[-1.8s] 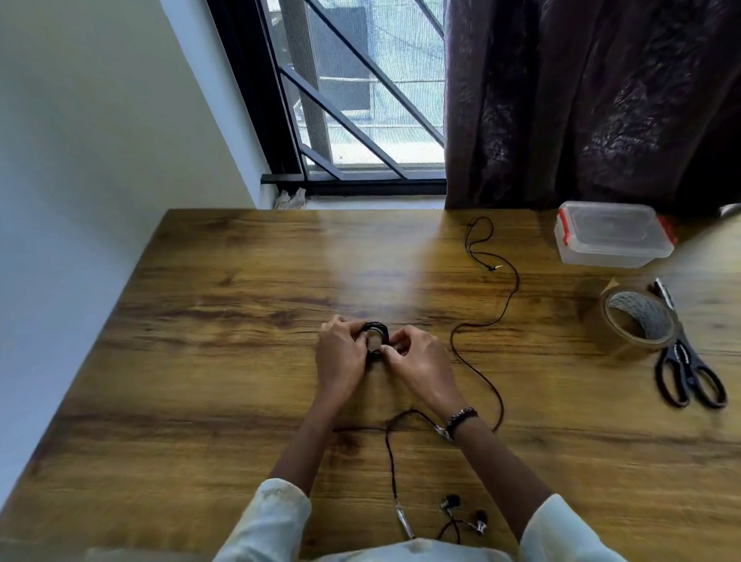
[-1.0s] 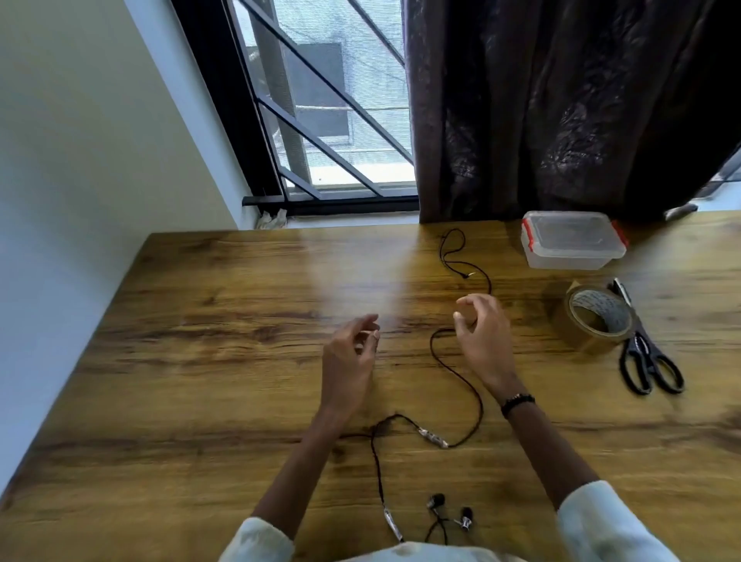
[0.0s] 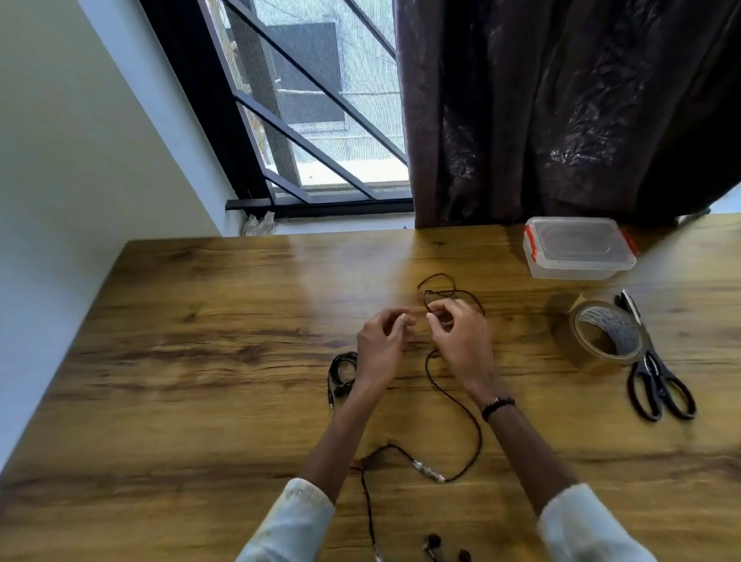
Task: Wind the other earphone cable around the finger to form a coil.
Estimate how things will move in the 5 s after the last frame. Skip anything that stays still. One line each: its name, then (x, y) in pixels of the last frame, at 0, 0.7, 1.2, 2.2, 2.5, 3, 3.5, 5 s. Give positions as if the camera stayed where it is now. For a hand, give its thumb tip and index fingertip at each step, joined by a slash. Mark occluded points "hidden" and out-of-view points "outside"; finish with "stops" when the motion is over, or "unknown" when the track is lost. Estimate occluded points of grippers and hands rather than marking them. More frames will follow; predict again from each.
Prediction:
black earphones with silver inline remote: (454, 399) (453, 444) (445, 481) (447, 463) (480, 491) (432, 471) (430, 476) (436, 474)
left hand: (405, 316)/(412, 311) (384, 309)/(402, 303) (381, 312)/(409, 267) (404, 351)/(443, 307) (398, 344)/(448, 301) (398, 336)/(450, 277) (369, 322)/(415, 329) (395, 369)/(464, 387)
right hand: (430, 314)/(430, 305) (411, 304)/(411, 258) (397, 302)/(387, 326) (422, 278)/(423, 275) (445, 265)/(436, 268) (430, 303)/(402, 305) (449, 300)/(410, 312) (384, 327)/(362, 314)

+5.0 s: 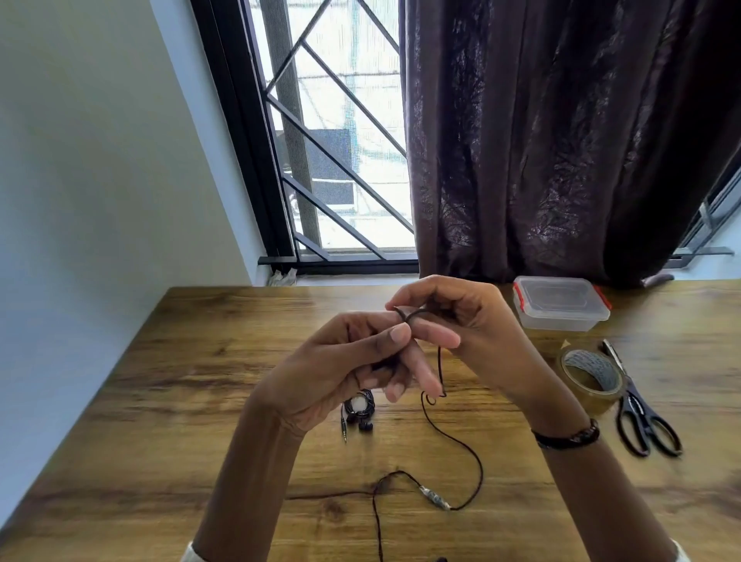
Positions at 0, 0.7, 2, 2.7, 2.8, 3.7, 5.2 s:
black earphones with silver inline remote: (440, 377) (409, 350) (420, 331) (424, 338) (422, 337) (397, 319) (405, 329)
left hand: (413, 326)/(457, 338) (416, 331)/(451, 346) (417, 353)/(442, 303) (426, 347)/(475, 351) (426, 350)/(477, 345) (406, 343)/(425, 286) (409, 342)/(451, 308)
right hand: (403, 316)/(389, 303) (433, 274)/(424, 273) (428, 358)/(410, 354) (434, 301)/(435, 313) (433, 300)/(430, 317) (409, 371)/(409, 383) (423, 328)/(405, 330)

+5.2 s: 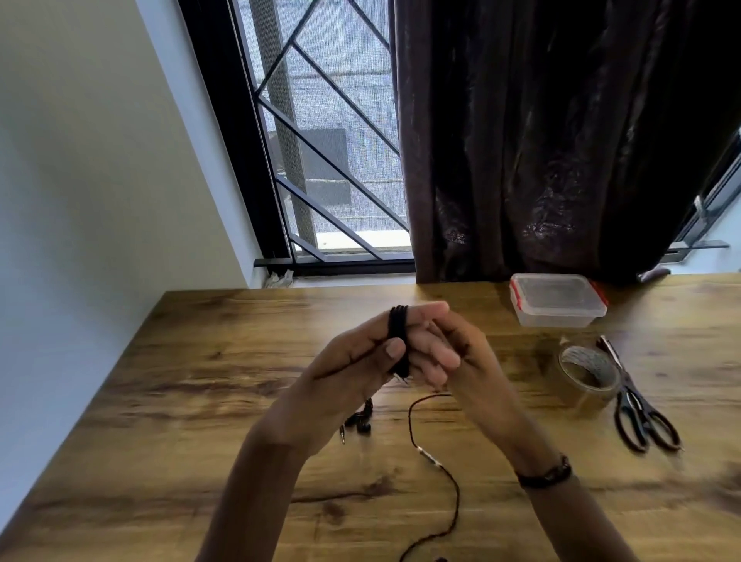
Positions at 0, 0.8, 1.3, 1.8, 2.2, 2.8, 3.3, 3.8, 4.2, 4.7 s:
black earphones with silver inline remote: (398, 330) (387, 331) (414, 354) (396, 337) (388, 335) (393, 349) (411, 365) (395, 333) (391, 334) (389, 339)
left hand: (402, 343)/(444, 308) (391, 350)/(400, 295) (412, 369)/(447, 360) (410, 339)/(447, 329) (392, 351)/(414, 304) (393, 380)/(411, 312) (411, 382)/(448, 370) (413, 342)/(448, 314) (400, 352)/(416, 299) (390, 367)/(405, 299)
right hand: (417, 329)/(398, 331) (405, 383)/(404, 404) (421, 318)/(426, 336) (417, 322)/(408, 348) (404, 373)/(392, 397) (408, 369)/(401, 390) (421, 309)/(424, 325) (422, 328)/(396, 345) (415, 366)/(397, 388) (409, 382)/(408, 409)

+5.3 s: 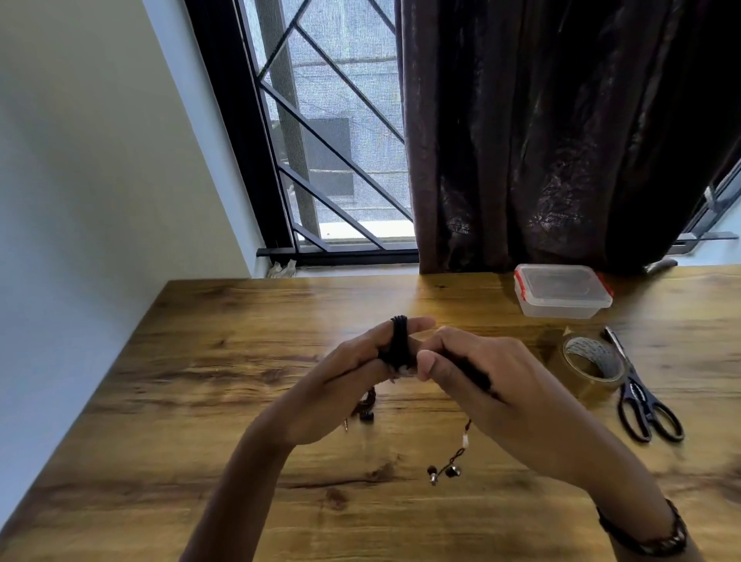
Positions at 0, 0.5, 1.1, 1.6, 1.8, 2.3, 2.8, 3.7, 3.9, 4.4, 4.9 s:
black earphones with silver inline remote: (399, 343) (413, 351) (416, 349) (402, 340) (400, 340) (400, 339) (426, 380) (419, 343) (412, 339) (402, 327) (397, 324)
left hand: (396, 357)/(427, 320) (419, 377)/(453, 342) (420, 345)/(452, 372) (412, 365)/(436, 314) (402, 362)/(428, 311) (390, 367)/(427, 313) (432, 396)/(456, 385) (404, 331)/(427, 357) (397, 321)/(415, 348) (386, 307)/(402, 331) (392, 313)/(424, 320)
right hand: (419, 364)/(418, 384) (420, 340)/(427, 363) (431, 310)/(431, 340) (418, 363)/(394, 354) (412, 378)/(400, 392) (411, 387)/(411, 403) (458, 311)/(459, 328) (430, 336)/(418, 369) (428, 353)/(409, 380) (407, 372)/(383, 384) (415, 376)/(413, 355)

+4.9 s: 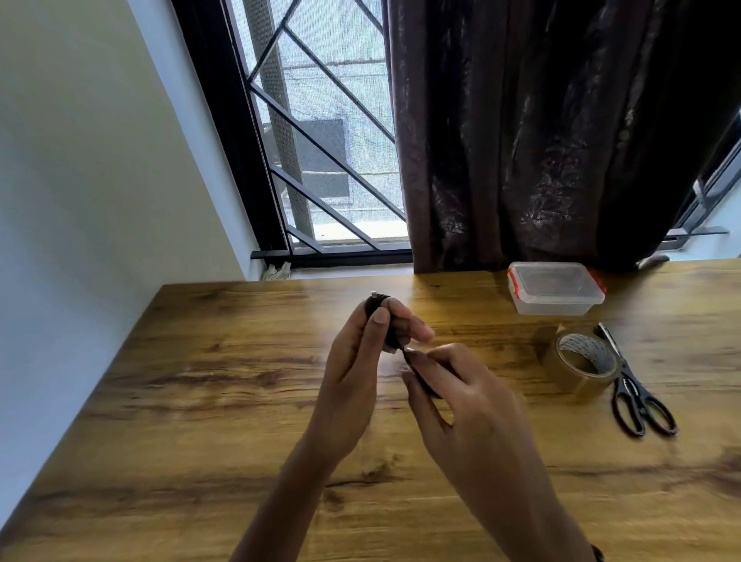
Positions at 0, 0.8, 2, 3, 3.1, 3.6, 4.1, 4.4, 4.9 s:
black earphones with silver inline remote: (388, 324) (384, 307) (404, 310) (392, 311) (392, 316) (393, 331) (387, 331) (379, 343) (376, 321)
left hand: (382, 313)/(414, 319) (354, 290)/(363, 310) (406, 334)/(421, 336) (344, 318)/(385, 284) (311, 289)/(367, 276) (397, 294)/(417, 306) (385, 303)/(410, 281) (382, 318)/(405, 295) (380, 292)/(399, 279)
right hand: (406, 375)/(404, 355) (423, 336)/(401, 336) (429, 308)/(397, 312) (413, 299)/(392, 278) (405, 303)/(387, 285) (387, 298)/(376, 307) (416, 348)/(402, 285) (430, 303)/(419, 292) (410, 326)/(392, 308)

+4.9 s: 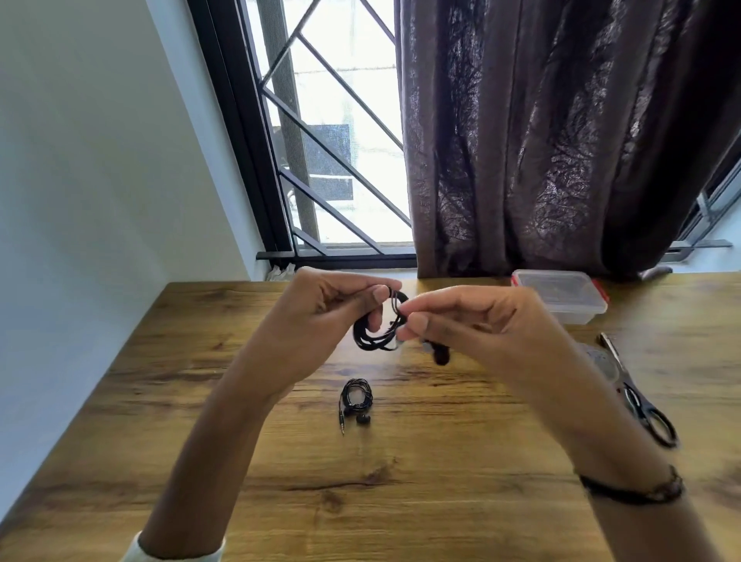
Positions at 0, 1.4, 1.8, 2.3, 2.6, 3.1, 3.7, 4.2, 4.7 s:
black earphones with silver inline remote: (383, 322) (397, 337) (403, 337) (419, 316) (402, 313) (405, 322) (397, 340) (400, 355) (396, 328)
left hand: (388, 294)/(406, 282) (406, 305)/(431, 294) (405, 311)/(429, 301) (416, 295)/(436, 269) (394, 288)/(411, 252) (398, 300)/(412, 268) (401, 322)/(413, 295) (413, 333)/(425, 313) (401, 294)/(412, 276)
right hand: (417, 327)/(400, 310) (401, 321)/(398, 290) (407, 323)/(390, 293) (423, 300)/(418, 269) (437, 294)/(418, 271) (421, 313)/(394, 296) (435, 301)/(420, 296) (462, 279)/(449, 282) (427, 316)/(405, 298)

